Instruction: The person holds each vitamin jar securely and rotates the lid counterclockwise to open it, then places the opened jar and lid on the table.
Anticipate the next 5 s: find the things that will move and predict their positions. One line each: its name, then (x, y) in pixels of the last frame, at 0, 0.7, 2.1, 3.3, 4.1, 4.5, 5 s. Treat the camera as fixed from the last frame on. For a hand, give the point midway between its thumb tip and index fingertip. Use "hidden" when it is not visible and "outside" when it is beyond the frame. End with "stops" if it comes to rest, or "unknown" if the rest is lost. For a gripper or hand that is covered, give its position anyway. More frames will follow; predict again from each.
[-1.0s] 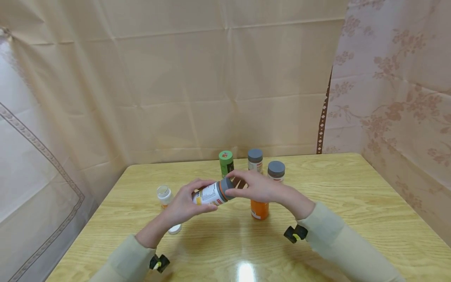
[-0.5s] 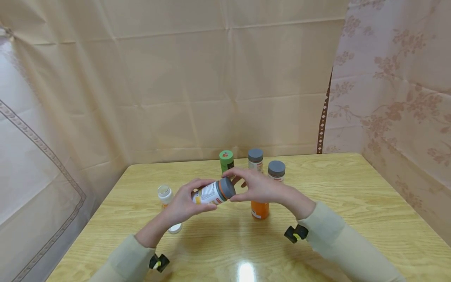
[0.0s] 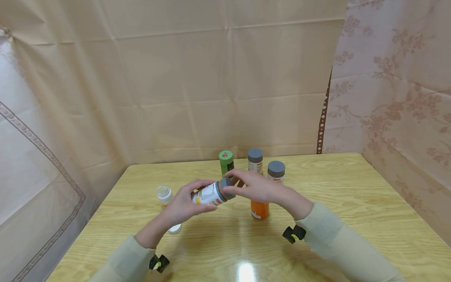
grey vitamin jar with white label: (209, 194) (208, 195) (208, 196) (207, 196) (205, 195) (203, 194) (193, 189)
left hand: (217, 195) (216, 195) (216, 196) (217, 196) (214, 195) (209, 194) (199, 191)

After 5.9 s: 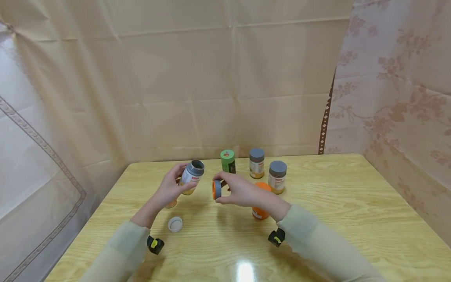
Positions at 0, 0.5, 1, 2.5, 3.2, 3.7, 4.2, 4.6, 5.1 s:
grey lid with orange interior: (217, 190) (210, 195) (205, 201) (199, 215) stops
left hand: (196, 173) (193, 172) (193, 174) (193, 178) (192, 176) (187, 170) (193, 165) (204, 164) (219, 161)
right hand: (215, 190) (209, 196) (205, 203) (200, 214) (204, 209) (212, 206) (230, 190) (248, 178) (266, 173)

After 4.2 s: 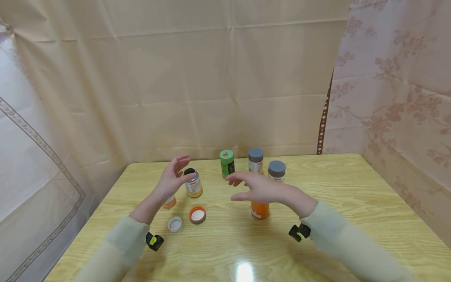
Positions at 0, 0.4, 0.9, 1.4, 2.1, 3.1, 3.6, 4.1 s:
green lid: (226, 155) (226, 155) (226, 155) (226, 155) (226, 155) (230, 148) (229, 148) (236, 154)
left hand: (193, 165) (203, 163) (218, 161) (223, 158) (226, 162) (231, 157) (228, 158) (231, 163)
right hand: (229, 190) (247, 177) (264, 173) (280, 173) (297, 183) (300, 176) (288, 163) (276, 159)

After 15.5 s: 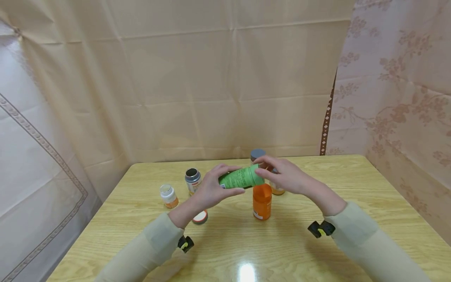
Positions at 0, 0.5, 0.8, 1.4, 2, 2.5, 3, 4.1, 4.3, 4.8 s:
green vitamin jar: (237, 179) (236, 178) (236, 178) (234, 177) (229, 176) (224, 176) (211, 181) (219, 187) stops
green lid: (257, 174) (256, 173) (257, 173) (258, 170) (254, 166) (250, 172) (234, 187) (222, 216) (222, 218) (223, 222)
left hand: (244, 180) (243, 179) (243, 179) (239, 178) (232, 177) (226, 175) (214, 180) (220, 185) stops
right hand: (255, 168) (254, 173) (255, 175) (257, 171) (251, 169) (248, 173) (232, 189) (222, 217) (222, 218) (223, 222)

